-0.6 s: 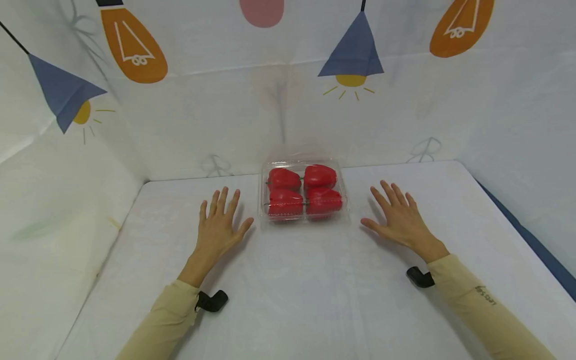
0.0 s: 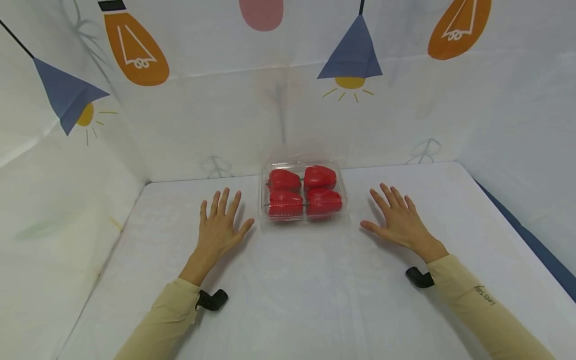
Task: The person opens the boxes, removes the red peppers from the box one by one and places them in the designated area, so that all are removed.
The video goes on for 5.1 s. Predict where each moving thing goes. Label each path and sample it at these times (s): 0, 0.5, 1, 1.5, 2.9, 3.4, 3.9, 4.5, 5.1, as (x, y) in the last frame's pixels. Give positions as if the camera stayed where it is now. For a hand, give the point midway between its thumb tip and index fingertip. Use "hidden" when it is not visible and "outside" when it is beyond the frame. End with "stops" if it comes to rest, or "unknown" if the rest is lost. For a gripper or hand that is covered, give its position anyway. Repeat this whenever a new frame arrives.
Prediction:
left hand: (244, 208) (248, 206) (262, 208) (266, 206) stops
right hand: (370, 209) (362, 207) (349, 207) (332, 206) (326, 206) (329, 205) (330, 205) stops

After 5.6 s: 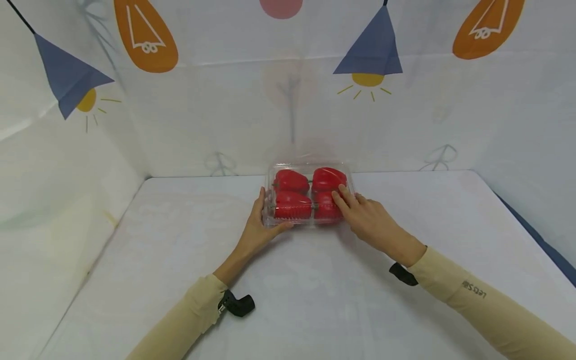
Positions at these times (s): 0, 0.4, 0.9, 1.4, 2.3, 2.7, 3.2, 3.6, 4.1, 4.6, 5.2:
clear plastic clamshell box: (311, 194) (311, 194) (311, 193) (315, 190) (313, 179) stops
right hand: (344, 211) (344, 209) (352, 201) (366, 164) (360, 140) (356, 151) (358, 165) (352, 180) (336, 205) (335, 209) (333, 209)

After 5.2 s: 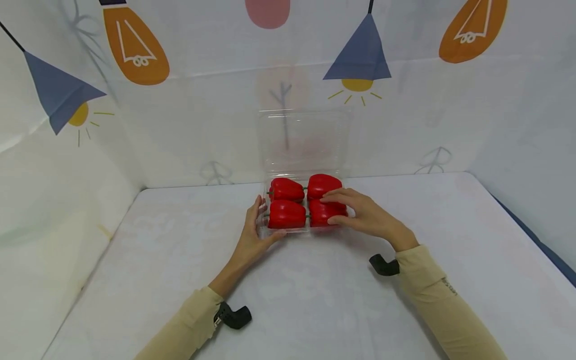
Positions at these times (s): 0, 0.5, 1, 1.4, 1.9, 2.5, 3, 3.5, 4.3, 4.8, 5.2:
red bell pepper: (328, 212) (328, 212) (328, 211) (327, 211) (327, 211) (328, 209) (332, 206) (335, 200) (342, 189) (346, 185) (349, 183)
right hand: (327, 215) (328, 214) (327, 215) (327, 212) (326, 215) (326, 213) (334, 206) (339, 200) (349, 190) (356, 183) (360, 178)

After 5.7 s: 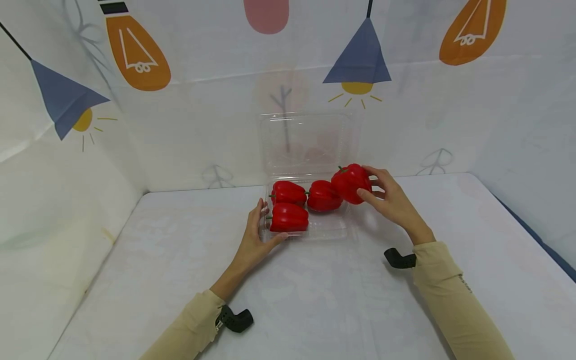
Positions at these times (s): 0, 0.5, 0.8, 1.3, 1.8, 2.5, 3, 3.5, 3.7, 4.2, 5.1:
red bell pepper: (352, 184) (358, 180) (360, 180) (362, 180) (364, 181) (364, 185) (364, 188) (367, 188) stops
right hand: (363, 180) (371, 177) (374, 176) (376, 177) (378, 177) (378, 181) (378, 184) (382, 185) (383, 185) (385, 184) (387, 182)

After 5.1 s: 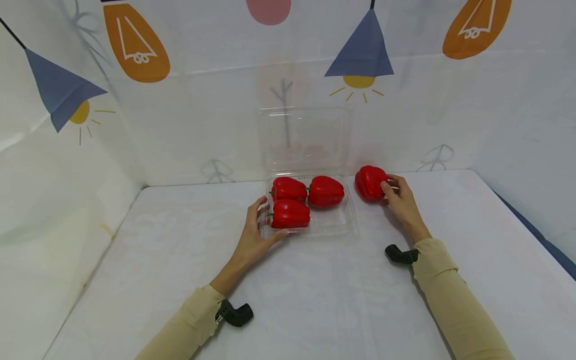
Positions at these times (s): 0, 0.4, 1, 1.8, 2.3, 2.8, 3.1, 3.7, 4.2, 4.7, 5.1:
right hand: (389, 178) (395, 176) (403, 171) (384, 171) (370, 173) (347, 186) (338, 190) (325, 193) stops

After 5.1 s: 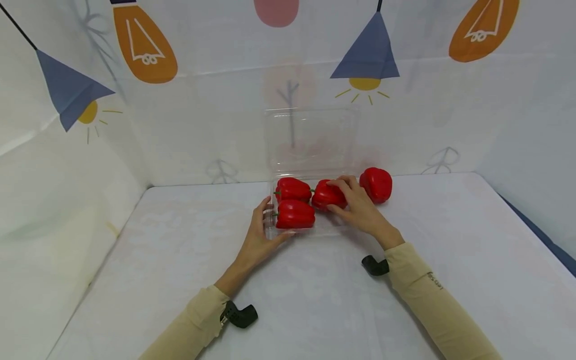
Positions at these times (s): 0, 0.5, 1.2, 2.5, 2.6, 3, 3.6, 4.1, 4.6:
red bell pepper: (329, 195) (331, 194) (333, 190) (341, 184) (342, 184) (347, 180) (359, 177) (367, 173) (372, 171)
right hand: (330, 197) (331, 196) (335, 192) (352, 180) (353, 180) (359, 177) (371, 171) (380, 169) (387, 167)

